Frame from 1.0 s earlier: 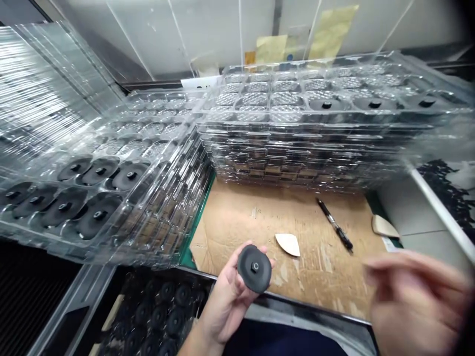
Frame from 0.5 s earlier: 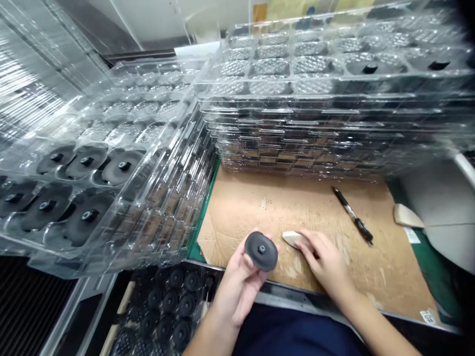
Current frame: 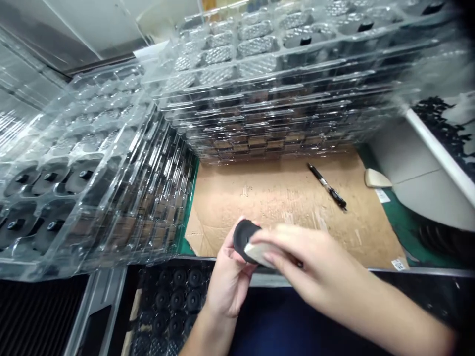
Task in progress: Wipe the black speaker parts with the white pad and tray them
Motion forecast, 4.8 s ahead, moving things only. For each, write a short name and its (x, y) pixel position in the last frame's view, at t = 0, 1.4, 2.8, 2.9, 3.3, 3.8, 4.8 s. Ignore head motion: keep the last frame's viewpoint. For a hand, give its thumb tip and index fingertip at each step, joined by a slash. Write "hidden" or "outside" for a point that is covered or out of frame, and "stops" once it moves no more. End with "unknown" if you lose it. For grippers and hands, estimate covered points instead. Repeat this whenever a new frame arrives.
black oval speaker part: (248, 240) hidden (254, 231) (258, 233) (301, 265) (324, 295) (301, 267)
white wedge-shaped pad: (261, 253) (311, 270) (265, 251) (267, 248) (309, 224) (352, 306) (321, 247)
right hand: (257, 254)/(237, 246) (329, 304)/(300, 286) (279, 256)/(259, 233) (280, 253)/(261, 231) (313, 263)/(299, 236) (382, 334)/(342, 342) (336, 279)/(308, 248)

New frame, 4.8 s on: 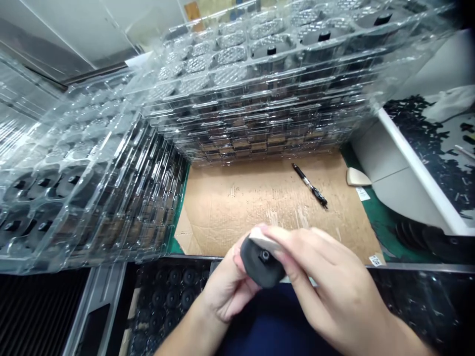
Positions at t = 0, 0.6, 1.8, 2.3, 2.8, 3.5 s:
black oval speaker part: (262, 261) (258, 240) (264, 275) (258, 277) (249, 263) (241, 250)
white wedge-shaped pad: (266, 241) (243, 255) (279, 228) (239, 254) (226, 257) (251, 241)
left hand: (254, 256)/(269, 234) (250, 253)/(249, 223) (252, 263)/(281, 250) (261, 256)/(275, 242) unknown
right hand: (287, 271)/(262, 243) (277, 285)/(253, 256) (291, 227)/(275, 223) (278, 259)/(246, 255) (258, 251)/(230, 248) (267, 251)/(253, 226)

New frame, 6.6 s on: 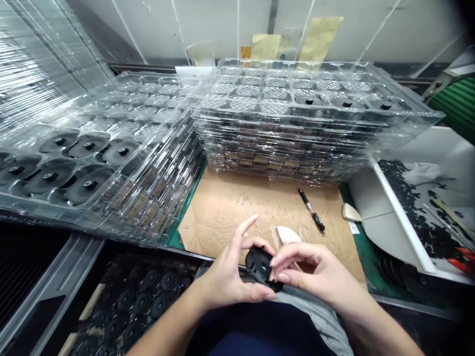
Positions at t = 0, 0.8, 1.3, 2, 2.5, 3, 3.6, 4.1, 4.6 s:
black oval speaker part: (263, 269) (284, 297) (294, 305) outside outside outside hidden hidden hidden
black oval speaker part: hidden hidden hidden hidden outside outside outside outside (450, 191)
left hand: (276, 303)/(256, 217) outside/(286, 259) (306, 332)/(327, 304) outside outside (319, 345)/(336, 324) (267, 170)/(275, 172) (270, 176)/(270, 175) (283, 177)/(285, 178)
right hand: (277, 280)/(273, 269) (311, 330)/(312, 326) (322, 317)/(327, 316) outside/(399, 347) outside outside outside outside (411, 197)/(402, 157)

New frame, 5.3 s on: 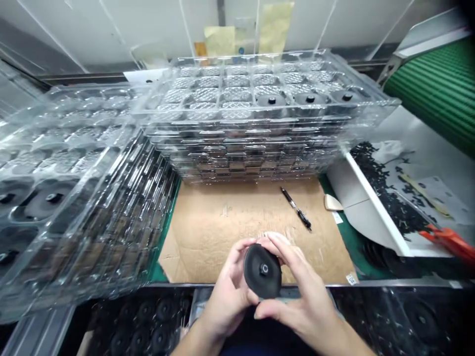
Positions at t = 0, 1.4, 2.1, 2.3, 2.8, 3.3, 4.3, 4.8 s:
white wedge-shaped pad: (278, 237) (278, 237) (278, 237) (278, 237) (272, 241) (275, 232) (294, 289) (313, 266)
black oval speaker part: (263, 271) (269, 264) (274, 252) (258, 251) (222, 245) (221, 244) (264, 262) (293, 292)
left hand: (261, 301)/(253, 241) (255, 259)/(279, 252) (271, 255)/(272, 235) (251, 253)/(256, 235) (207, 245)/(212, 230) (203, 243)/(212, 229) (278, 269)/(265, 233) (302, 305)/(287, 251)
right hand: (259, 317)/(273, 237) (315, 284)/(315, 281) (333, 258)/(328, 250) (293, 261)/(286, 244) (271, 248)/(274, 232) (278, 234)/(274, 224) (294, 276)/(275, 261) (343, 307)/(315, 283)

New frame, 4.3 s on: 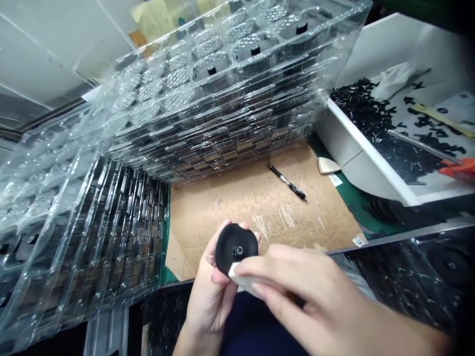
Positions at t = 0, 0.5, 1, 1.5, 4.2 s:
white wedge-shaped pad: (245, 280) (264, 252) (228, 269) (258, 224) (233, 322)
black oval speaker part: (237, 250) (259, 280) (234, 288) (215, 293) (264, 312)
left hand: (237, 258)/(234, 220) (241, 301)/(249, 237) unknown
right hand: (248, 264)/(224, 254) (293, 293)/(260, 272) (247, 272)/(225, 270) (263, 232)/(260, 216) (267, 330)/(231, 342)

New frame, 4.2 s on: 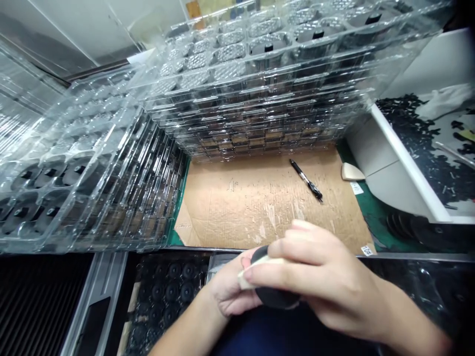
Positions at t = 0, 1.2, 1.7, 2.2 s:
white wedge-shaped pad: (256, 272) (247, 236) (258, 261) (251, 226)
black oval speaker part: (275, 281) (253, 249) (250, 243) (250, 243)
left hand: (274, 259)/(286, 249) (250, 244)/(253, 216) (241, 260)/(257, 218) (246, 244)/(256, 219)
right hand: (287, 286)/(252, 287) (259, 253)/(239, 229) (284, 276)/(258, 255) (275, 242)/(251, 226)

